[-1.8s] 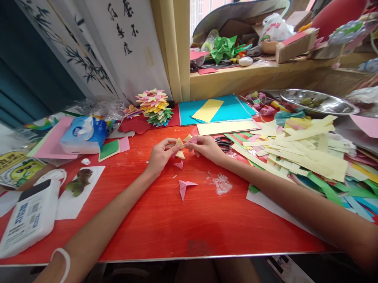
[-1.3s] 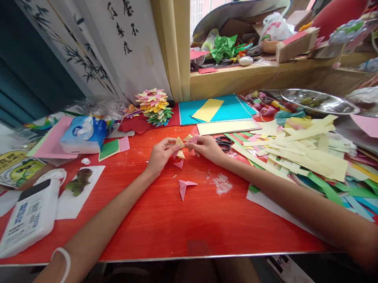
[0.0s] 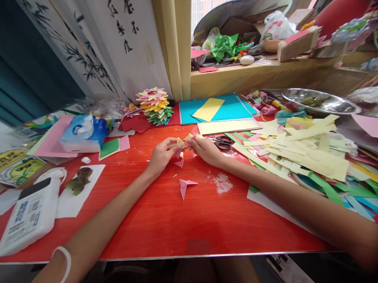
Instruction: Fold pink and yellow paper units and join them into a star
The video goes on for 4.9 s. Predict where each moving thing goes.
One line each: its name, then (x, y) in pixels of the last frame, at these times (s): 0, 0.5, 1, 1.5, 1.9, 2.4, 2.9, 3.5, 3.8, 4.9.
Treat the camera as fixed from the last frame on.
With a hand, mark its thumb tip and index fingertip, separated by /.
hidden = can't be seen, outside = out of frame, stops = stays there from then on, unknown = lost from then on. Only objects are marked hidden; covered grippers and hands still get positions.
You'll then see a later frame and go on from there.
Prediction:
partly joined pink and yellow paper star: (182, 145) (182, 145) (182, 144) (180, 146) (167, 140) (171, 141) (176, 145) (177, 148) (178, 148) (173, 143)
yellow folded paper unit: hidden hidden hidden (199, 138) (200, 137) (195, 135) (194, 135) (190, 138) (187, 139) (183, 129)
left hand: (182, 145)/(182, 143) (184, 146)/(184, 145) (182, 145)/(183, 143) (183, 146)/(183, 146) (169, 137)/(169, 140) (171, 139)/(167, 134) (176, 142)/(172, 133) (178, 143)/(178, 142) (179, 142)/(179, 142) (174, 141)/(175, 140)
right hand: (189, 139)/(192, 149) (189, 138)/(192, 150) (186, 142)/(194, 153) (184, 145)/(193, 154) (196, 136)/(197, 129) (195, 133)/(194, 136) (194, 134)/(190, 128) (193, 134)/(189, 139) (191, 133)/(190, 135) (183, 132)/(180, 138)

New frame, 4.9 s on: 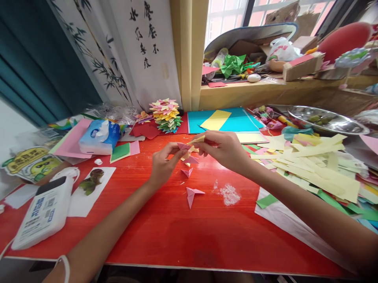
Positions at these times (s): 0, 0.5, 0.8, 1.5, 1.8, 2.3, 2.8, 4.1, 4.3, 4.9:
partly joined pink and yellow paper star: (185, 153) (184, 151) (181, 150) (184, 153) (185, 150) (188, 157) (190, 158) (189, 160) (189, 160) (200, 171)
yellow folded paper unit: (197, 141) (195, 150) (196, 152) (197, 149) (196, 144) (196, 145) (196, 146) (196, 150) (197, 148) (201, 141)
left hand: (187, 150)/(187, 149) (185, 151)/(186, 149) (184, 150)/(186, 148) (183, 154)/(188, 151) (185, 153)/(186, 147) (187, 152)/(189, 150) (189, 156)/(192, 154) (187, 156)/(188, 158) (184, 154)/(188, 156) (196, 167)/(195, 158)
right hand: (197, 143)/(193, 149) (198, 150)/(190, 153) (200, 151)/(188, 153) (199, 150)/(189, 152) (196, 147)/(192, 151) (197, 148)/(193, 151) (197, 152)/(194, 156) (197, 154)/(193, 159) (198, 152)/(194, 157) (201, 142)/(200, 148)

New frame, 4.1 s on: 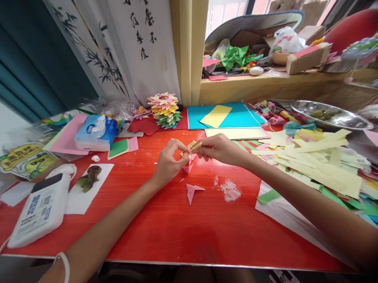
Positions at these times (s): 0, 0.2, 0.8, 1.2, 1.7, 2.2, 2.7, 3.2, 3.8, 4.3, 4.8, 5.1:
partly joined pink and yellow paper star: (188, 156) (188, 157) (200, 167) (201, 167) (197, 162) (190, 148) (191, 143) (188, 142) (187, 149) (185, 147) (180, 146) (180, 146)
yellow folded paper unit: (196, 145) (197, 143) (201, 136) (204, 142) (201, 144) (200, 140) (201, 140) (200, 139) (197, 145) (199, 139) (203, 133) (200, 140)
left hand: (187, 152)/(188, 154) (183, 150)/(188, 153) (196, 163)/(195, 154) (197, 173)/(204, 162) (196, 163)/(200, 160) (195, 156)/(193, 150) (187, 148)/(185, 142) (185, 146)/(186, 147) (187, 148)/(188, 145) (186, 147)/(182, 139) (183, 143)/(181, 141) (184, 146)/(183, 144)
right hand: (197, 150)/(193, 155) (198, 148)/(194, 154) (201, 138)/(200, 144) (200, 145)/(202, 150) (198, 149)/(198, 152) (200, 142)/(197, 147) (200, 142)/(195, 147) (199, 143)/(192, 145) (195, 150)/(190, 153) (199, 142)/(192, 144) (203, 136)/(197, 142) (202, 141)/(196, 147)

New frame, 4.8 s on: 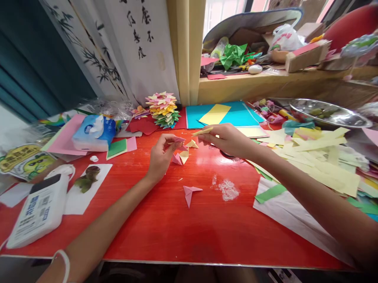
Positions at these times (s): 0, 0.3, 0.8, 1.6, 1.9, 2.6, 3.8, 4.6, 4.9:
partly joined pink and yellow paper star: (178, 146) (178, 146) (180, 147) (182, 150) (180, 149) (181, 150) (185, 151) stops
yellow folded paper unit: (201, 133) (198, 139) (198, 142) (195, 144) (195, 145) (197, 149) (197, 144) (196, 142) (196, 140)
left hand: (181, 143)/(178, 141) (182, 145)/(180, 143) (183, 147)/(181, 145) (182, 151)/(183, 148) (180, 150)/(181, 148) (180, 152)/(182, 149) (183, 153)/(186, 149) (186, 152)/(188, 150) (186, 152)/(188, 150)
right hand: (201, 135)/(195, 142) (200, 141)/(194, 147) (196, 144)/(195, 148) (192, 149)/(182, 136) (196, 149)/(189, 144) (200, 148)/(189, 151) (196, 148)/(192, 151) (192, 153)/(193, 152) (193, 146)/(193, 152)

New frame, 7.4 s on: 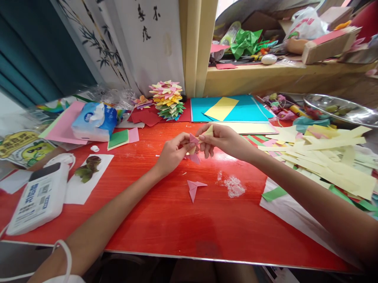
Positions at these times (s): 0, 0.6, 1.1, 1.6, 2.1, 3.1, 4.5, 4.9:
yellow folded paper unit: (207, 132) (207, 132) (207, 132) (207, 132) (201, 137) (197, 138) stops
right hand: (199, 136)/(199, 139) (201, 134)/(201, 141) (201, 133)/(201, 143) (199, 134)/(201, 142) (203, 133)/(208, 145) (203, 143)/(204, 144) (202, 142)/(198, 145) (203, 138)/(202, 149)

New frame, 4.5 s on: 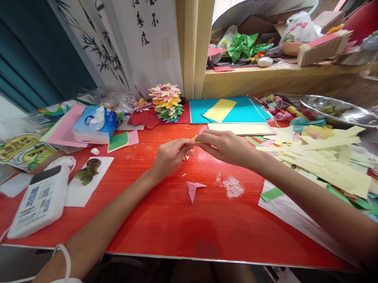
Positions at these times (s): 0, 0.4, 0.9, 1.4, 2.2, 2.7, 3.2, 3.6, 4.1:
partly joined pink and yellow paper star: (190, 145) (189, 150) (179, 148) (178, 141) (185, 142) (186, 137) (187, 137) (188, 137) (188, 140)
yellow folded paper unit: (194, 139) (194, 140) (188, 138) (185, 129) (190, 133) (188, 133) (189, 135) (189, 136) (189, 140)
pink folded paper unit: (193, 189) (193, 189) (193, 189) (191, 187) (204, 127) (205, 127) (205, 133) (205, 137) (205, 142)
left hand: (192, 147)/(194, 145) (195, 144)/(195, 148) (186, 138)/(185, 144) (185, 137)/(182, 136) (188, 135)/(187, 137) (190, 136)/(185, 134) (191, 136)/(185, 136) (191, 136)/(186, 137) (192, 139)/(188, 138)
right hand: (200, 143)/(197, 146) (201, 140)/(201, 150) (200, 143)/(199, 141) (191, 193)/(195, 182) (204, 126)/(205, 129) (202, 129)/(201, 131) (205, 131)/(199, 134) (205, 137)/(197, 137) (208, 141)/(198, 140)

